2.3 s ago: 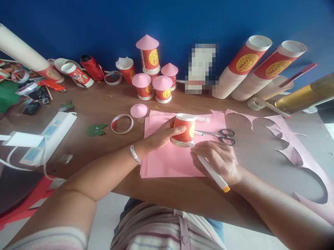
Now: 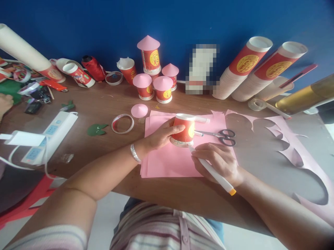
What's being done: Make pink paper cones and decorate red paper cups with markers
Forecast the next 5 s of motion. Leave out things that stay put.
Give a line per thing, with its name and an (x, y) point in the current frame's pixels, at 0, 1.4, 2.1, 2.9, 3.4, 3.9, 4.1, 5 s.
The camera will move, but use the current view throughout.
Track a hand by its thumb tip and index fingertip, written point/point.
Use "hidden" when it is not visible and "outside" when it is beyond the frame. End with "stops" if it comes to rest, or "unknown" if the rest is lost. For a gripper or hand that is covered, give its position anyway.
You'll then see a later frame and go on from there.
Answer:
white marker with orange end: (212, 171) (211, 167) (212, 167) (210, 169) (210, 169) (207, 169) (207, 168) (212, 164)
right hand: (196, 153)/(194, 157) (195, 150)/(192, 152) (197, 150)/(193, 150) (195, 152)/(193, 154) (194, 152)/(192, 154) (193, 152)/(190, 155) (192, 152)/(190, 154) (197, 146)/(194, 149)

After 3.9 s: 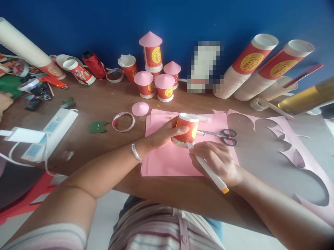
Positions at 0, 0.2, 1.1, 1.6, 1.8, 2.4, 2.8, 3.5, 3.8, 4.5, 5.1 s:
white marker with orange end: (208, 169) (208, 168) (214, 164) (214, 165) (213, 167) (212, 170) (211, 173) (203, 175) (212, 173) (209, 172) (211, 170)
right hand: (195, 151)/(192, 154) (194, 151)/(191, 153) (199, 146)/(196, 148) (200, 147)/(197, 151) (199, 149)/(196, 152) (197, 151)/(194, 155) (197, 155)/(194, 159) (189, 162)/(187, 163) (195, 157)/(193, 158) (193, 157)/(189, 158) (196, 154)/(193, 155)

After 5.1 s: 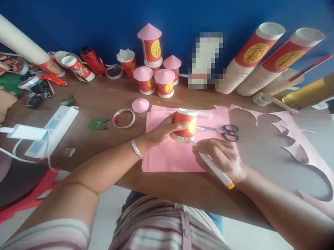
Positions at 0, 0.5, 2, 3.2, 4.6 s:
white marker with orange end: (212, 165) (208, 168) (211, 172) (203, 169) (209, 168)
right hand: (196, 150)/(194, 151) (195, 153)/(190, 155) (196, 156)/(193, 159) (190, 157)/(186, 157) (195, 151)/(190, 153)

